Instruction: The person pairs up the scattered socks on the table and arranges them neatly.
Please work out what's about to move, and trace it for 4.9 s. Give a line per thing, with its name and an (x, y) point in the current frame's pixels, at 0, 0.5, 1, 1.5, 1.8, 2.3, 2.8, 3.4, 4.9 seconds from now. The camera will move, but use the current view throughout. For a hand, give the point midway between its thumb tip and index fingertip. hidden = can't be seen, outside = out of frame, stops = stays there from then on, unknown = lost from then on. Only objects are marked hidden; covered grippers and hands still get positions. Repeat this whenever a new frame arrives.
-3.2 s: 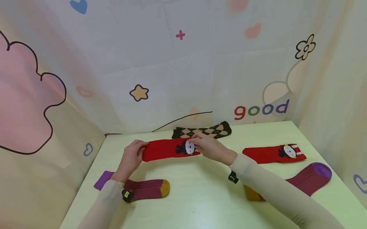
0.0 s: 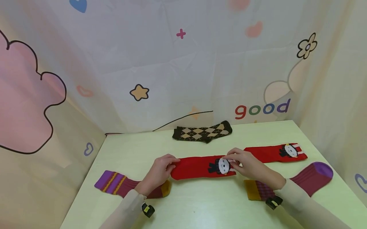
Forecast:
red sock with cartoon figure: (202, 167) (204, 172) (205, 174) (205, 175) stops
left hand: (181, 161) (181, 164) (182, 166) (182, 167) (183, 168) stops
right hand: (226, 159) (227, 164) (228, 166) (228, 167) (229, 168) (230, 170) stops

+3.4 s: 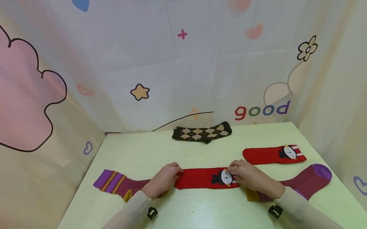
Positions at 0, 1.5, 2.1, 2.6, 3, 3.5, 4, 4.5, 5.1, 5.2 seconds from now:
right hand: (229, 172) (229, 172) (229, 173) (229, 172) (229, 172) (229, 172) (231, 168) (239, 158) (252, 147) (253, 146)

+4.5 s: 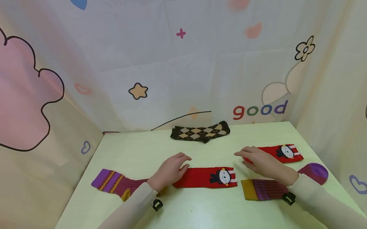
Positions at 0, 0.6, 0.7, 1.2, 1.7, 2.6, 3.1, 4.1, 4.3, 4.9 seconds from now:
left hand: (192, 160) (205, 151) (207, 150) (217, 144) (224, 142) (232, 143) (242, 144) (250, 149) (250, 150) (251, 152)
right hand: (237, 157) (250, 146) (251, 145) (262, 140) (272, 140) (282, 146) stops

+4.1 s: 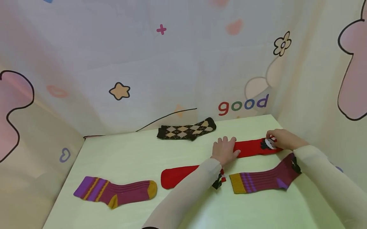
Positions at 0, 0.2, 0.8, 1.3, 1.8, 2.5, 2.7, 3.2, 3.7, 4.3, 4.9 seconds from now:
right hand: (265, 140) (265, 140) (266, 140) (266, 140) (266, 140) (267, 141) (267, 142) (269, 140) (269, 138) (270, 136) (270, 134)

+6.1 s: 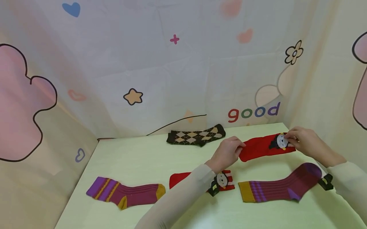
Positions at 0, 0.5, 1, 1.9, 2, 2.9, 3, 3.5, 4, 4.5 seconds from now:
red sock with cartoon figure: (266, 146) (265, 146) (261, 146) (247, 148) (244, 148) (227, 149) (224, 150) (215, 151) (208, 153) (204, 156)
left hand: (242, 146) (240, 147) (235, 147) (221, 148) (218, 149) (203, 148) (201, 148) (193, 149) (186, 150) (181, 151)
right hand: (281, 139) (280, 139) (277, 140) (265, 142) (263, 143) (247, 145) (245, 145) (237, 147) (230, 149) (226, 151)

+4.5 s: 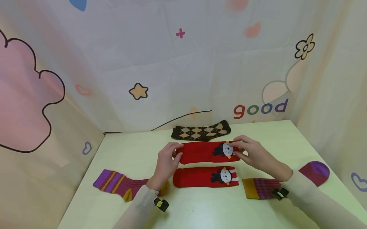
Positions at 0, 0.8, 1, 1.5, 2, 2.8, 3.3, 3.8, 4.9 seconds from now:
red sock with cartoon figure: (209, 152) (206, 157) (205, 160) (205, 168) (206, 172) (207, 175) stops
left hand: (186, 147) (184, 152) (184, 155) (184, 161) (185, 165) (186, 169) (187, 170) (187, 171) (192, 174)
right hand: (231, 148) (228, 153) (228, 156) (226, 162) (226, 165) (226, 170) (227, 171) (227, 172) (223, 175)

